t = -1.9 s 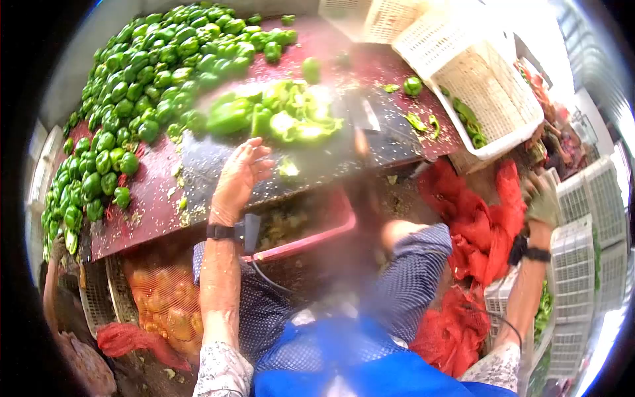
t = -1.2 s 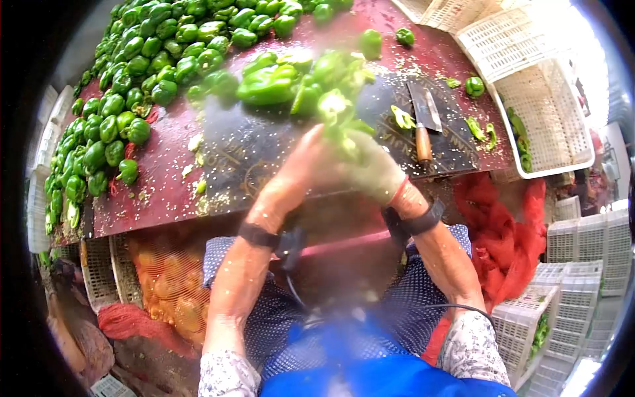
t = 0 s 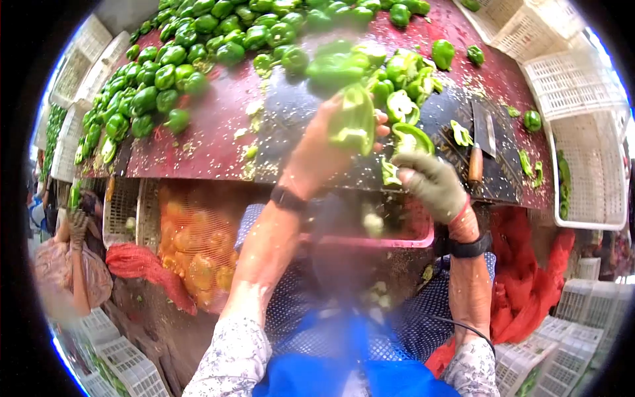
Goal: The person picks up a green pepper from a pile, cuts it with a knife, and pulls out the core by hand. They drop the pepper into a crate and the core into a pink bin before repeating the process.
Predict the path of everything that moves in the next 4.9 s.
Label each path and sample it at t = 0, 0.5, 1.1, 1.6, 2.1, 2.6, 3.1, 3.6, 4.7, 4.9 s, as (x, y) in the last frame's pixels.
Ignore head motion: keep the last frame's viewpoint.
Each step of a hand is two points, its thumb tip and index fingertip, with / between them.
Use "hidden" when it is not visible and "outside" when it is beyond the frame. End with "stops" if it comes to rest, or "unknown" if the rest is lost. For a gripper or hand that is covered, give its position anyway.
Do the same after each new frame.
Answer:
green pepper half: (352, 119) (351, 164) hidden hidden hidden hidden hidden hidden (382, 184) (384, 168)
green pepper half: (412, 139) (412, 144) (380, 150) (368, 139) (349, 161) (358, 172) (343, 155) (252, 159) (336, 172) (356, 191)
left hand: (362, 114)/(369, 93) (348, 123)/(355, 113) (364, 123)/(390, 134) (375, 129)/(378, 117) (365, 132)/(373, 128) (373, 153)/(382, 146) (366, 155)/(365, 135) (265, 148)/(254, 120) (332, 144)/(353, 124) (365, 143)/(383, 139)
right hand: (401, 173)/(397, 162) (423, 143)/(426, 133) (401, 142)/(401, 131) (360, 158)/(366, 132) (361, 169)/(352, 146) (360, 177)/(358, 165) (410, 147)/(421, 135) (348, 220)/(345, 208) (385, 190)/(375, 177) (405, 162)/(397, 153)

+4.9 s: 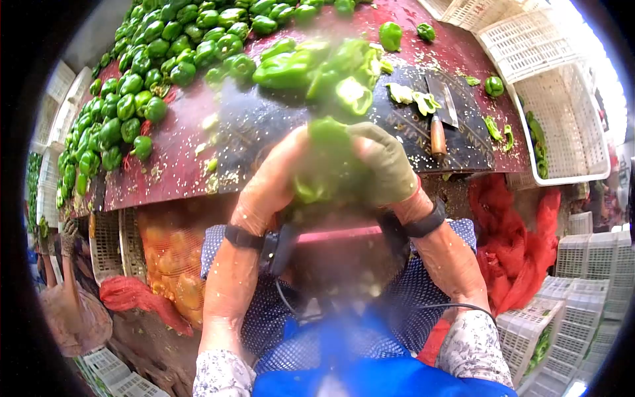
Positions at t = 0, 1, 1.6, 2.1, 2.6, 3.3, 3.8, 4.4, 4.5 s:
green pepper half: (330, 154) (328, 135) (365, 99) (365, 112) (365, 127) (542, 185) hidden hidden hidden
green pepper half: (310, 183) (316, 181) (305, 159) (326, 154) (362, 143) (532, 206) hidden hidden hidden
left hand: (306, 133)/(326, 127) (306, 144)/(321, 129) (288, 126)/(306, 113) (300, 119)/(314, 124) (272, 106)/(311, 101) (340, 139)/(345, 124) (317, 127)/(326, 118) (286, 108)/(297, 99) (279, 100)/(293, 92)
right hand: (349, 143)/(341, 137) (328, 139)/(343, 105) (364, 106)/(371, 93) (314, 187)/(322, 158) (377, 129)/(354, 115) (553, 198)/(548, 184) (579, 294)/(581, 287) (353, 104)/(358, 97) (348, 99)/(353, 87)

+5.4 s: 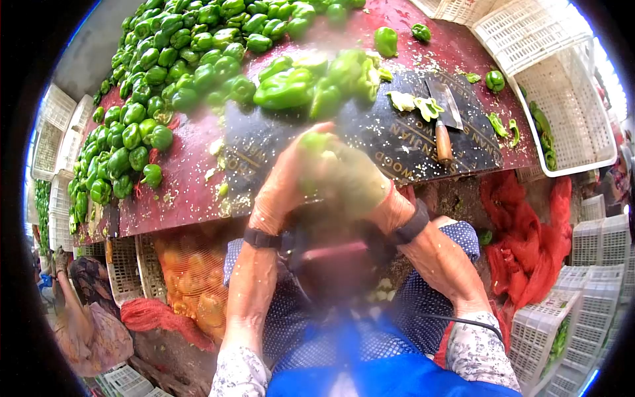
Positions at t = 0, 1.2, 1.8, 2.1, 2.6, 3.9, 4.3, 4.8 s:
hollow green pepper half: (316, 157) (302, 144) (270, 153) (278, 161) (283, 164) (306, 189) (263, 226) hidden
cut green pepper piece: (325, 98) (325, 98) (325, 98) (325, 98) (325, 98) (335, 128) (342, 151) (336, 144)
left hand: (308, 138)/(329, 126) (309, 129)/(304, 114) (241, 130)/(269, 115) (260, 144)/(275, 128) (262, 142)/(273, 124) (297, 147)/(302, 140) (306, 155)/(334, 154) (329, 137)/(340, 125)
right hand: (313, 167)/(302, 153) (339, 149)/(334, 132) (373, 141)/(365, 121) (384, 143)/(375, 126) (376, 160)/(363, 142) (344, 125)/(338, 126) (362, 145)/(358, 121) (348, 146)/(347, 129)

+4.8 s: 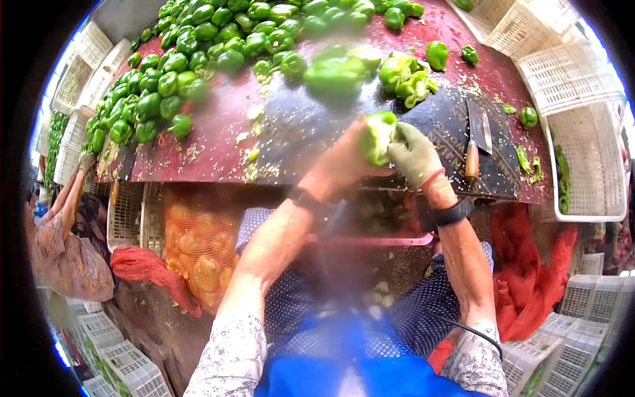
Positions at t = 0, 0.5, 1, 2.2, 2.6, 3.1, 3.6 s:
cut green pepper piece: (378, 137) (364, 142) (361, 145) (373, 150) (374, 141) (358, 137) (395, 158)
left hand: (377, 127)/(386, 120) (366, 131)/(369, 120) (364, 131)/(370, 116) (370, 125)/(380, 116) (354, 113)/(367, 109) (358, 120)/(368, 109) (216, 120)/(236, 102)
right hand: (391, 141)/(392, 125) (358, 166)/(365, 134) (367, 156)/(364, 131) (374, 139)/(369, 126) (400, 126)/(399, 116) (381, 150)/(384, 132) (404, 153)/(404, 141)

